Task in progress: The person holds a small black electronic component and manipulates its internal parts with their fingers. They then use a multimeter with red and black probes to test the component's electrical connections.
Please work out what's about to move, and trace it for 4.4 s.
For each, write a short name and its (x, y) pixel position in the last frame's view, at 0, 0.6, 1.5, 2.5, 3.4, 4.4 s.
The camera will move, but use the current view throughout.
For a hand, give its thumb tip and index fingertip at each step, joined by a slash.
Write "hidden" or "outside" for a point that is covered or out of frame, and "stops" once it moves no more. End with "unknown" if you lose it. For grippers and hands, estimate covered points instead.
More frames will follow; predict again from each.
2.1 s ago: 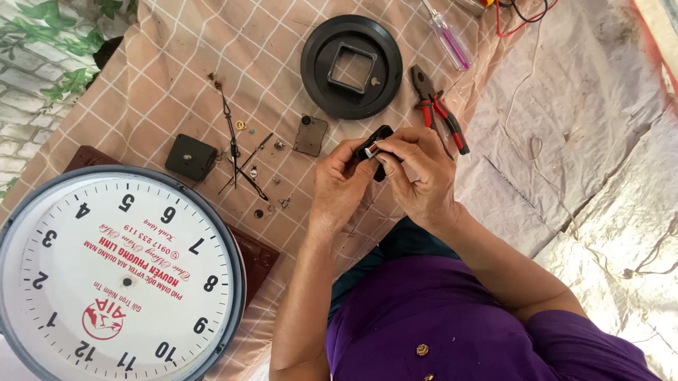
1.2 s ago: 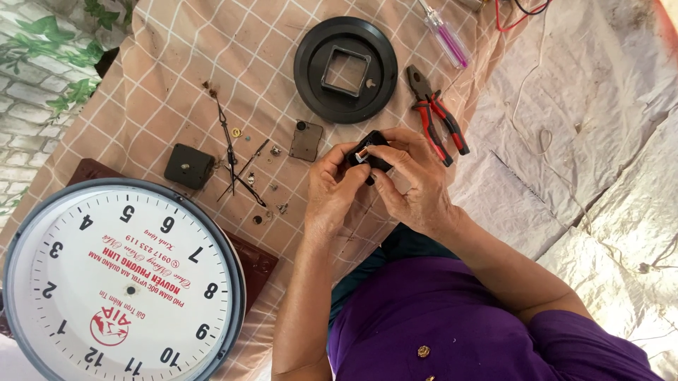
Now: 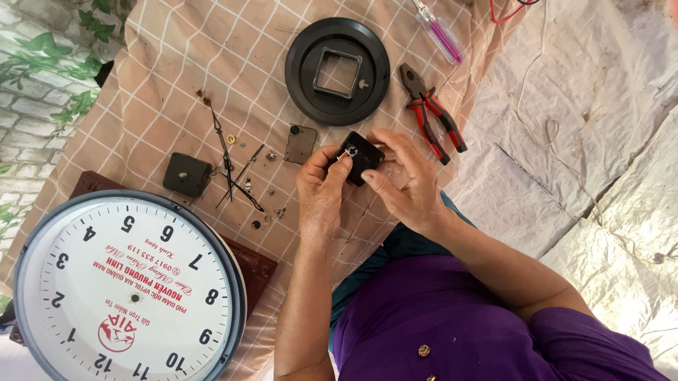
open black clock movement housing: (359, 158) (367, 158) (366, 155) (367, 153) (365, 151) (370, 150)
small black plate with copper coil: (349, 155) (358, 156) (365, 159) (365, 164) (368, 164) (374, 166)
left hand: (351, 160)/(352, 152) (352, 154)/(355, 143) (346, 155)/(355, 142) (360, 155)/(360, 144) (348, 150)/(357, 143) (368, 165)/(361, 144)
right hand: (363, 171)/(373, 129) (367, 160)/(371, 125) (377, 151)/(377, 146) (378, 155)/(381, 139) (379, 155)/(373, 142) (380, 163)/(380, 144)

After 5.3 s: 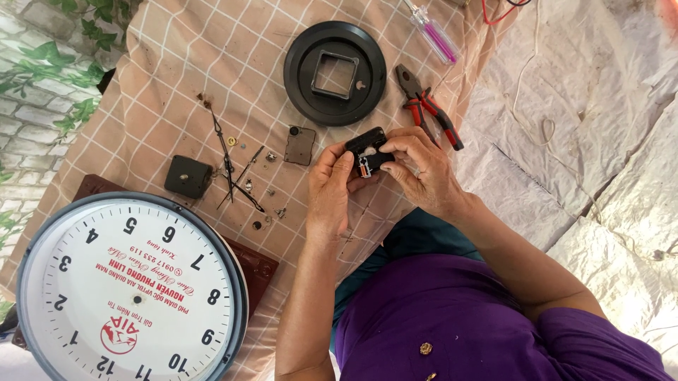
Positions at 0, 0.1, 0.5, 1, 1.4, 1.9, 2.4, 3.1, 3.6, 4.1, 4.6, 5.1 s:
open black clock movement housing: (367, 150) (366, 150) (366, 153) (364, 154) (367, 155) (368, 155) (371, 156) (369, 156) (371, 165) (366, 153) stops
small black plate with copper coil: (370, 164) (369, 164) (368, 164) (379, 163) (370, 163) (368, 165) (370, 165) (372, 165) (363, 163) (357, 145) (363, 146) (363, 148)
left hand: (348, 153)/(357, 145) (346, 153)/(355, 145) (347, 152)/(356, 143) (344, 153)/(351, 141) (348, 153)/(353, 142) (351, 155)/(357, 140) (363, 158)/(364, 144) (367, 161)/(360, 143) (368, 164)/(364, 138) (343, 152)/(349, 134) stops
right hand: (382, 161)/(380, 147) (382, 161)/(380, 147) (382, 160)/(382, 145) (390, 163)/(393, 149) (385, 166)/(387, 153) (381, 166)/(385, 153) (381, 166)/(385, 154) (381, 164)/(381, 151) (385, 150)/(383, 128) (385, 156)/(387, 138) (380, 162)/(389, 122) (365, 168)/(365, 133)

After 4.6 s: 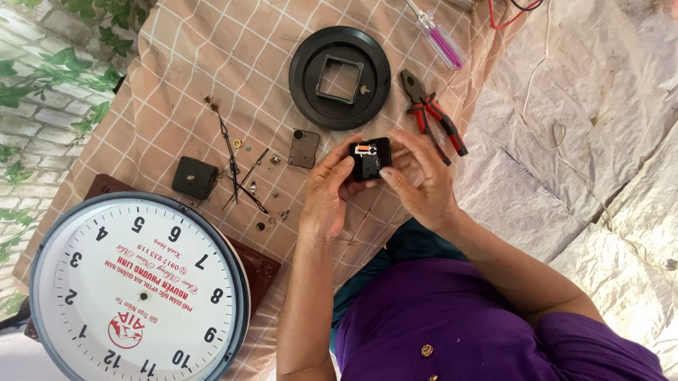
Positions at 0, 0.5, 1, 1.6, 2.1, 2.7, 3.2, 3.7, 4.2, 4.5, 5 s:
small black plate with copper coil: (366, 151) (366, 153) (367, 152) (369, 153) (384, 156) (372, 176) stops
left hand: (351, 158)/(359, 138) (350, 157)/(357, 137) (353, 159)/(358, 138) (353, 158)/(356, 137) (354, 159)/(360, 140) (356, 165)/(364, 143) (360, 165)/(366, 144) (366, 168)/(365, 143) stops
right hand: (382, 168)/(393, 128) (367, 174)/(368, 139) (361, 184)/(384, 150) (372, 176)/(378, 159) (403, 161)/(395, 149) (386, 167)/(369, 163) (375, 160)/(358, 152) (369, 166)/(353, 153) (378, 168)/(375, 155) (377, 169)/(369, 164) (374, 165)/(372, 159)

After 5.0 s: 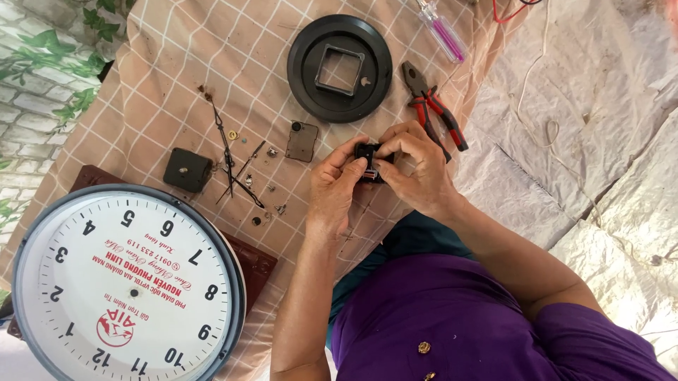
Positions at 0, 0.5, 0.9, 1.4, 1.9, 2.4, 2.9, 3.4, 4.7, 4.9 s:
right hand: (375, 159)/(374, 153) (372, 160)/(375, 153) (377, 160)/(377, 155) (386, 149)/(386, 136) (374, 152)/(372, 150) (383, 151)/(379, 143) (389, 146)/(379, 137) (384, 151)/(379, 138) (383, 151)/(378, 134) (377, 154)/(373, 141)

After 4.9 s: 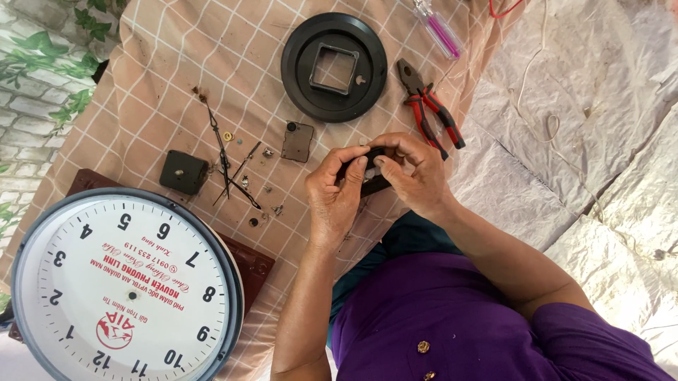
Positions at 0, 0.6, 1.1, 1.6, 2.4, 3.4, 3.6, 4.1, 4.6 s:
open black clock movement housing: (371, 171) (368, 169) (369, 170) (375, 162) (370, 162) (362, 165) (360, 165) (357, 163) (355, 163)
small black plate with copper coil: hidden hidden hidden (368, 159) (360, 152) (353, 154) (351, 153) (347, 152) (345, 152)
left hand: (362, 154)/(367, 146) (361, 152)/(365, 139) (361, 154)/(363, 135) (356, 150)/(358, 126) (365, 156)/(356, 127) (355, 157)/(354, 136) (352, 157)/(353, 138) (355, 158)/(352, 137) (349, 156)/(347, 141)
right hand: (374, 154)/(369, 142) (375, 151)/(368, 137) (369, 155)/(364, 137) (377, 147)/(372, 136) (371, 152)/(373, 138) (369, 151)/(365, 139) (366, 150)/(361, 132) (358, 148)/(353, 135) (361, 150)/(354, 139)

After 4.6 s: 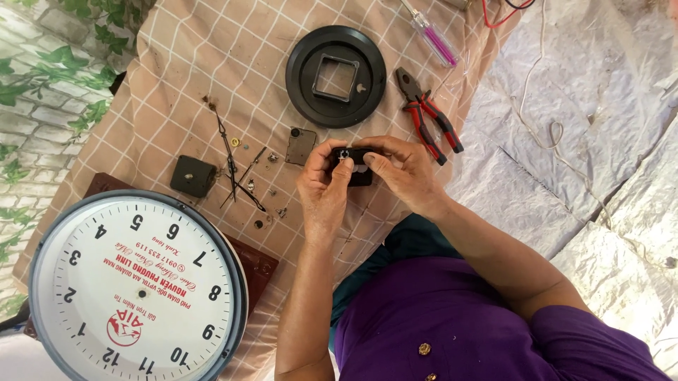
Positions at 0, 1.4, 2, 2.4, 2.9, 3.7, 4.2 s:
open black clock movement housing: (354, 166) (338, 154) (330, 161) (330, 160) (331, 160) (335, 165) (337, 164)
small black plate with copper coil: (344, 156) (331, 143) (323, 148) (323, 148) (325, 148) (334, 153) (336, 152)
left hand: (349, 160)/(346, 145) (340, 152)/(331, 135) (325, 152)/(323, 142) (325, 151)/(324, 140) (328, 153)/(326, 141) (340, 156)/(338, 142) (334, 154)/(334, 138)
right hand: (359, 153)/(352, 143) (345, 143)/(339, 137) (338, 157)/(328, 142) (337, 158)/(329, 141) (336, 155)/(333, 141) (337, 154)/(337, 139) (337, 150)/(338, 138)

